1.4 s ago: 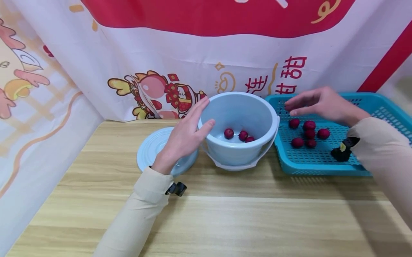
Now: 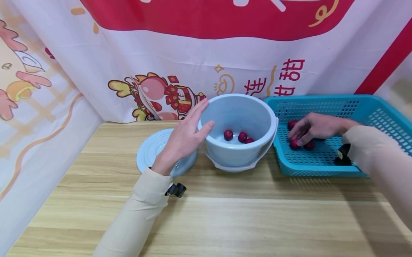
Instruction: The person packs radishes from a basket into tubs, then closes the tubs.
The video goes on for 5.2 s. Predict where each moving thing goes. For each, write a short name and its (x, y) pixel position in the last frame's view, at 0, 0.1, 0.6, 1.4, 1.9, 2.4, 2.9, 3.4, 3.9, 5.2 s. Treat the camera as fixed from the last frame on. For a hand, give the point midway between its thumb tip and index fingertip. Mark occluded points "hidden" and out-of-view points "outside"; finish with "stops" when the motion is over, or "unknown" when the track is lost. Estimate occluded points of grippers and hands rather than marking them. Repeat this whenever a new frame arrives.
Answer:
red radish: (294, 144) (294, 144) (290, 131) (276, 94) (255, 94) (243, 106) (238, 115) (238, 117) (236, 142) hidden
right hand: (288, 140) (287, 140) (284, 127) (275, 91) (255, 90) (241, 103) (236, 113) (236, 115) (237, 116) (279, 100)

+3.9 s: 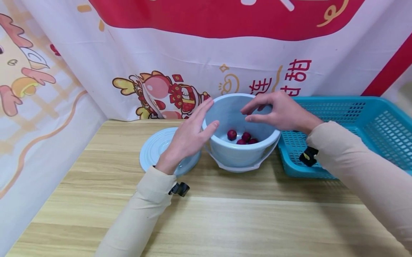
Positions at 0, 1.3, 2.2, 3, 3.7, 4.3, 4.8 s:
red radish: (327, 137) (327, 137) (327, 137) (327, 137) (326, 129) (315, 114) (300, 106)
right hand: (242, 116) (285, 101) (317, 119) (322, 132) (322, 128) (310, 112) (297, 103)

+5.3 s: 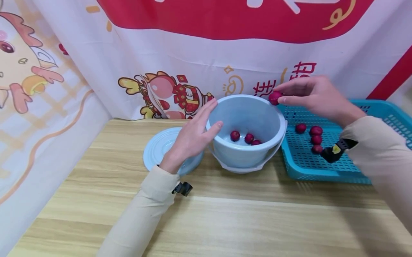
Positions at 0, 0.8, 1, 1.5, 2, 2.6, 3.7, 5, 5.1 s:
red radish: (276, 98) (250, 112) (247, 115) (244, 120) (244, 121) (244, 120) hidden hidden hidden
right hand: (274, 95) (247, 109) (244, 112) (241, 117) (241, 119) (241, 118) (271, 99) (317, 124) (317, 125)

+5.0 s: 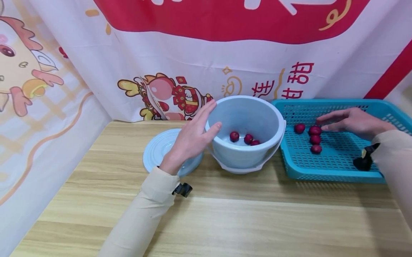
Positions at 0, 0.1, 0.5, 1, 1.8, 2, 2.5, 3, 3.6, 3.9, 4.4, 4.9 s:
red radish: (315, 131) (315, 131) (314, 130) (313, 130) (312, 117) (310, 113) (292, 103) (274, 98) (252, 106) (247, 111) (244, 114) (244, 115)
right hand: (316, 124) (315, 125) (313, 129) (310, 128) (310, 114) (308, 108) (292, 97) (273, 94) (251, 102) (245, 108) (242, 112) (242, 112)

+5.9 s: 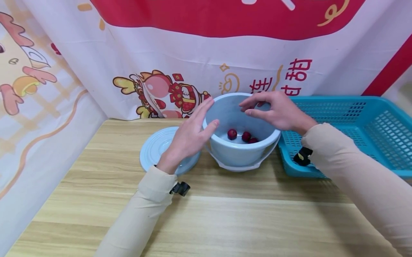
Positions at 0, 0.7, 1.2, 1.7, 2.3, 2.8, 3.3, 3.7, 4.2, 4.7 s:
red radish: (297, 126) (297, 126) (297, 126) (297, 126) (297, 126) (299, 128) (298, 128) (298, 118) (292, 104) (275, 91)
right hand: (241, 110) (262, 97) (287, 102) (292, 116) (295, 122) (296, 126) (293, 125) (295, 116) (290, 100) (276, 89)

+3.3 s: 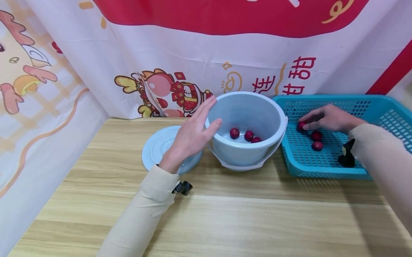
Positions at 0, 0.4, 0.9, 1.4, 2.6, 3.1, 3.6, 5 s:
red radish: (302, 126) (301, 117) (296, 103) (280, 90) (244, 106) (243, 109) (243, 111) hidden
right hand: (296, 124) (298, 115) (293, 98) (279, 87) (242, 105) (241, 108) stops

